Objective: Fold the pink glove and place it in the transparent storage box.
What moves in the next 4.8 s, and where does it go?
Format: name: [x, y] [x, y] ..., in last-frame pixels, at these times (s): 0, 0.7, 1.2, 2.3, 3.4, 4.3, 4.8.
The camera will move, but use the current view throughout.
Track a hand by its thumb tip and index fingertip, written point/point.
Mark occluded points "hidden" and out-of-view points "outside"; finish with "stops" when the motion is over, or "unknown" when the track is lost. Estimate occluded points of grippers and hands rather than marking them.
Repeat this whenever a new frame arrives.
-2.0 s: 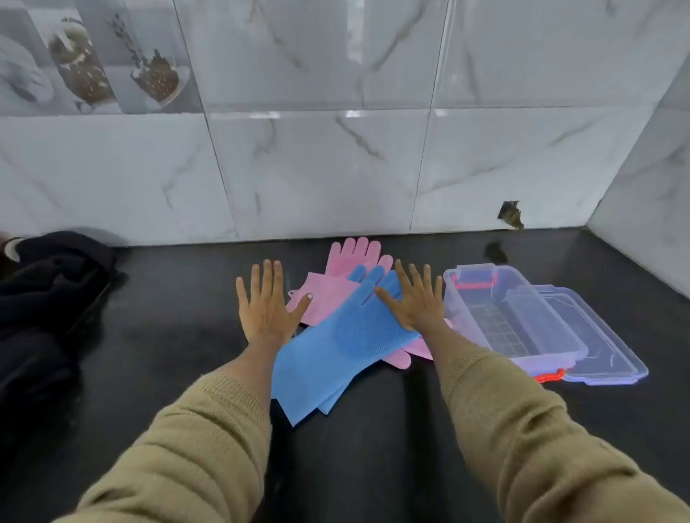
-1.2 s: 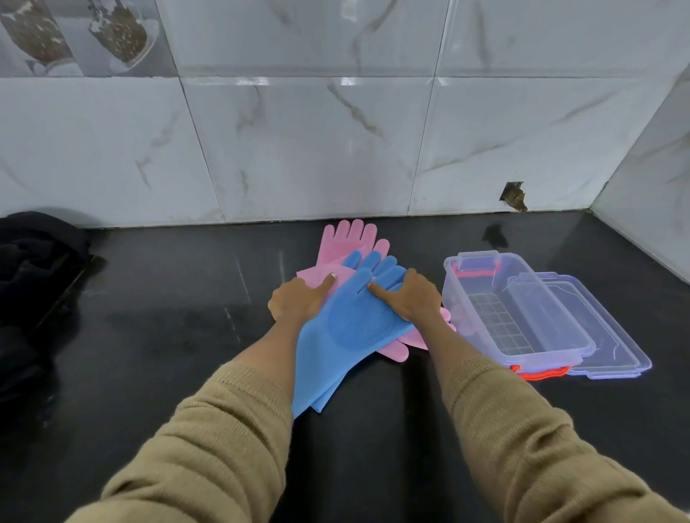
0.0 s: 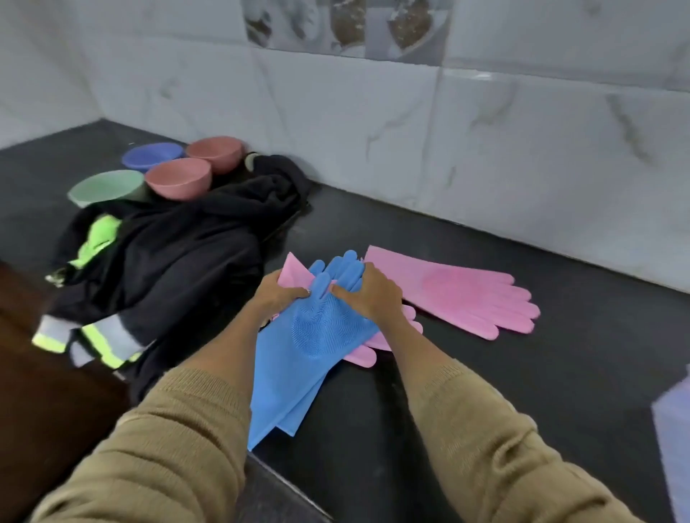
pink silicone glove: [447, 292] [447, 292] [457, 293] [499, 355] [434, 364] stops
pink silicone glove: [323, 307] [279, 313] [278, 302] [278, 302] [278, 302] [315, 301] [365, 290]
blue silicone glove: [302, 345] [262, 335] [283, 345] [283, 345] [283, 345] [242, 355] [254, 325]
blue silicone glove: [302, 377] [267, 353] [283, 309] stops
left hand: [311, 292]/[300, 278] [272, 278]/[252, 263] [440, 291]/[439, 279] [452, 318]/[447, 321] [365, 304]/[362, 304] [287, 283]/[287, 271] [283, 253]/[285, 236]
right hand: [331, 283]/[358, 271] [328, 278]/[338, 273] [443, 315]/[437, 317] [535, 361]/[533, 359] [415, 318]/[418, 313] [360, 285]/[346, 285] [437, 254]/[418, 263]

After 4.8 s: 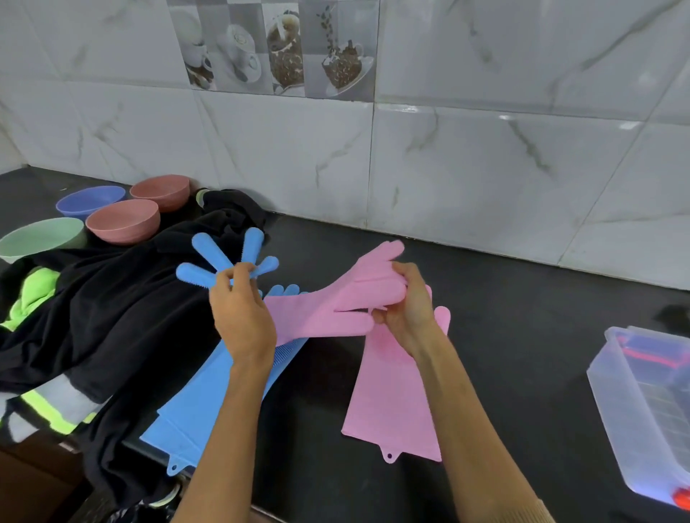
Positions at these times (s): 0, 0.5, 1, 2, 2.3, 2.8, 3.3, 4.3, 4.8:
pink silicone glove: [329, 304] [444, 326] [573, 287] [509, 373] [505, 373] [505, 395] [501, 401] [507, 392] [507, 392]
blue silicone glove: [221, 361] [265, 365] stops
left hand: [244, 284]/[244, 267] [442, 351]/[425, 310] [539, 306]/[537, 281] [474, 335]/[476, 331] [462, 345]/[454, 348] [456, 377]/[452, 380] [447, 375]/[446, 378] [359, 330]/[353, 334] [380, 336]/[370, 336]
right hand: [389, 266]/[373, 276] [520, 286]/[497, 293] [648, 261]/[572, 258] [522, 330]/[524, 323] [533, 346]/[531, 351] [527, 403]/[532, 403] [528, 405]/[535, 400] [444, 351]/[445, 348] [413, 344]/[423, 339]

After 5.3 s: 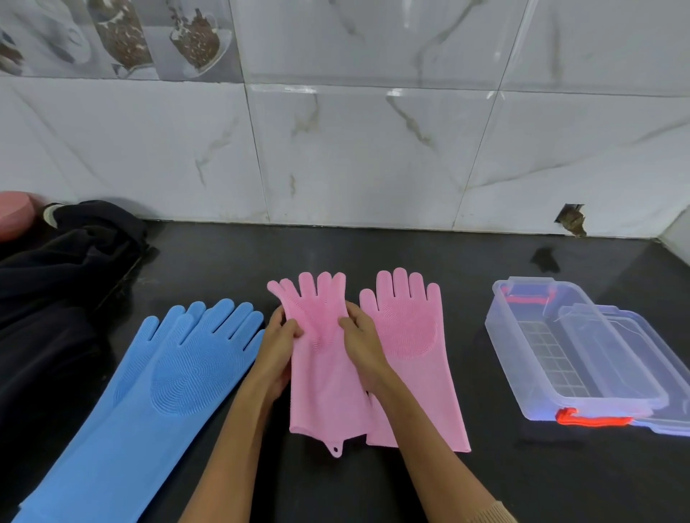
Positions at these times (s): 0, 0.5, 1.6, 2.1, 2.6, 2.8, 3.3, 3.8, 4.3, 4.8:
pink silicone glove: [323, 361] [411, 356] [404, 363] [372, 362] [365, 360] [363, 360] [363, 360] [362, 361] [363, 361] [356, 300]
pink silicone glove: [415, 361] [415, 361] [415, 361] [383, 367] [371, 371] [369, 371] [369, 372] [367, 369] [365, 361] [360, 298]
left hand: [299, 330]/[298, 303] [385, 327]/[393, 291] [378, 339]/[370, 342] [347, 342]/[342, 351] [332, 347]/[328, 350] [328, 344]/[325, 347] [326, 345]/[327, 346] [390, 285]/[376, 294] [381, 284]/[372, 293] [324, 308]/[317, 329]
right hand: [343, 318]/[330, 307] [443, 316]/[435, 299] [440, 337]/[448, 345] [409, 335]/[414, 346] [403, 333]/[405, 341] [401, 337]/[403, 347] [403, 349]/[396, 351] [407, 370]/[391, 355] [406, 355]/[388, 351] [398, 312]/[402, 326]

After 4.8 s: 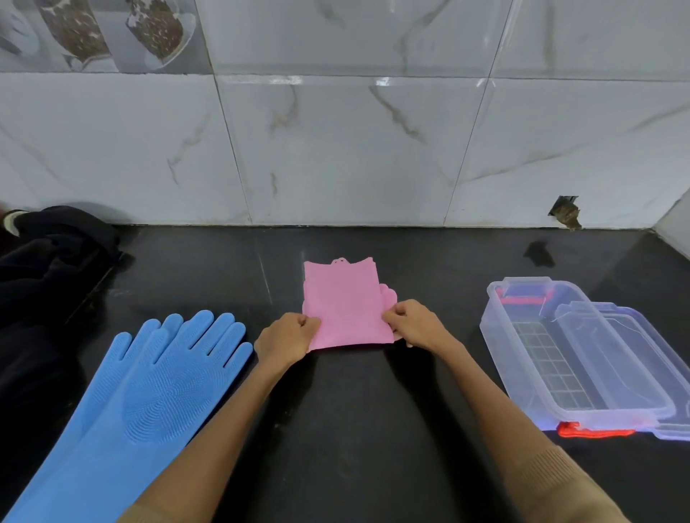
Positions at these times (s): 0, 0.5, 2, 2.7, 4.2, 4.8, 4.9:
pink silicone glove: [345, 305] [345, 307] [333, 348] [569, 283] [587, 338] [564, 343] [564, 344]
pink silicone glove: [347, 308] [348, 309] [333, 349] [565, 284] [581, 341] [560, 344] [561, 345]
left hand: [311, 316]/[303, 339] [319, 311]/[301, 316] [289, 338]/[289, 328] [503, 267]/[500, 252] [534, 329]/[526, 329] [514, 329]/[489, 308] [517, 325]/[489, 309]
right hand: [389, 318]/[394, 333] [375, 307]/[388, 294] [368, 339]/[364, 321] [620, 278]/[611, 260] [642, 328]/[632, 316] [588, 339]/[585, 341] [586, 336]/[585, 340]

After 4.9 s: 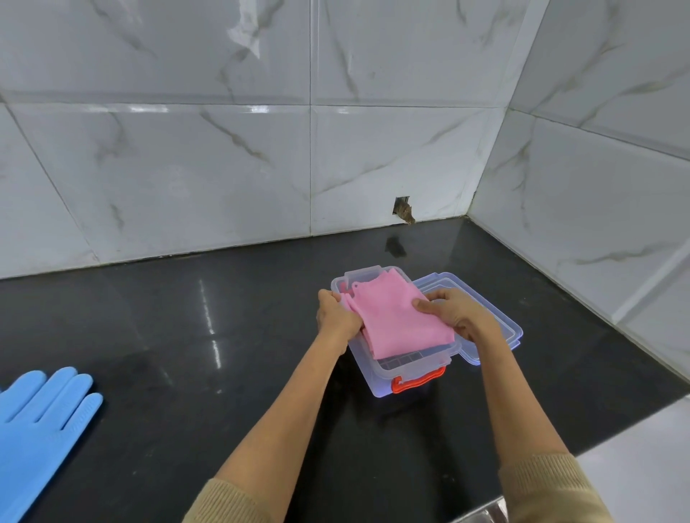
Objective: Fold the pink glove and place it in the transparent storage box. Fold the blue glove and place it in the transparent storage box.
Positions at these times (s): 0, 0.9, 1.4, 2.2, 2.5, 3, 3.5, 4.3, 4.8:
pink silicone glove: [396, 313] [390, 339] [394, 330] stops
pink silicone glove: [395, 315] [390, 341] [393, 334] stops
blue silicone glove: [22, 453] [22, 453] [22, 453] outside [87, 481] [238, 401] [282, 366] [284, 361] [288, 359]
left hand: [365, 307]/[342, 299] [294, 312]/[297, 305] [141, 376]/[112, 354] [132, 403]/[119, 388] [217, 376]/[211, 358] [271, 355]/[270, 333] [275, 342]/[271, 318] [261, 345]/[256, 320] [43, 445]/outside
right hand: [411, 303]/[416, 307] [360, 313]/[359, 306] [213, 351]/[223, 319] [146, 399]/[136, 416] [216, 363]/[217, 392] [310, 322]/[305, 338] [295, 294]/[295, 298] [308, 302]/[308, 307] [134, 401]/[137, 378]

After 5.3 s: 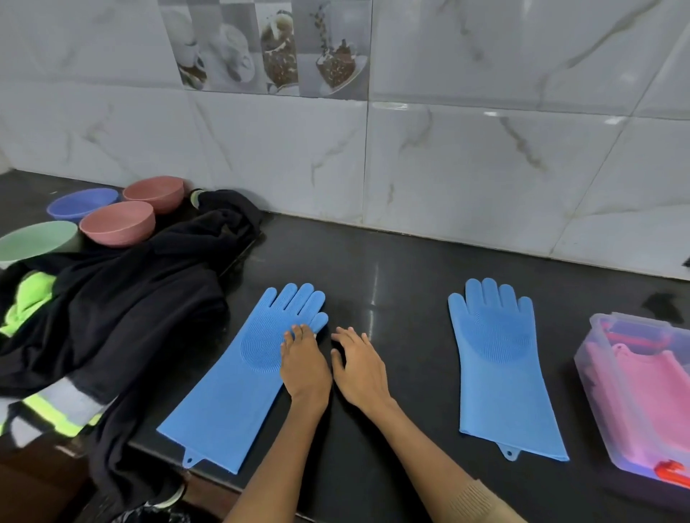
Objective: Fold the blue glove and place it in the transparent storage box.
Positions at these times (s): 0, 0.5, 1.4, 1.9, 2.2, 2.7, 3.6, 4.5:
blue silicone glove: [501, 369] [501, 369] [501, 369] [501, 369] [496, 365] [477, 342] [403, 342] [435, 356]
blue silicone glove: [248, 375] [329, 364] [398, 338] [404, 334] [404, 334] [404, 334] [404, 334] [438, 355]
left hand: [309, 345]/[298, 322] [387, 323]/[377, 313] [444, 301]/[434, 292] [460, 315]/[464, 322] [485, 342]/[478, 323] [461, 321]/[461, 281] [371, 316]/[370, 325] [409, 330]/[402, 337]
right hand: [338, 347]/[333, 330] [399, 331]/[385, 341] [467, 313]/[474, 304] [473, 322]/[468, 332] [524, 338]/[530, 332] [504, 320]/[493, 303] [440, 318]/[441, 322] [466, 338]/[470, 354]

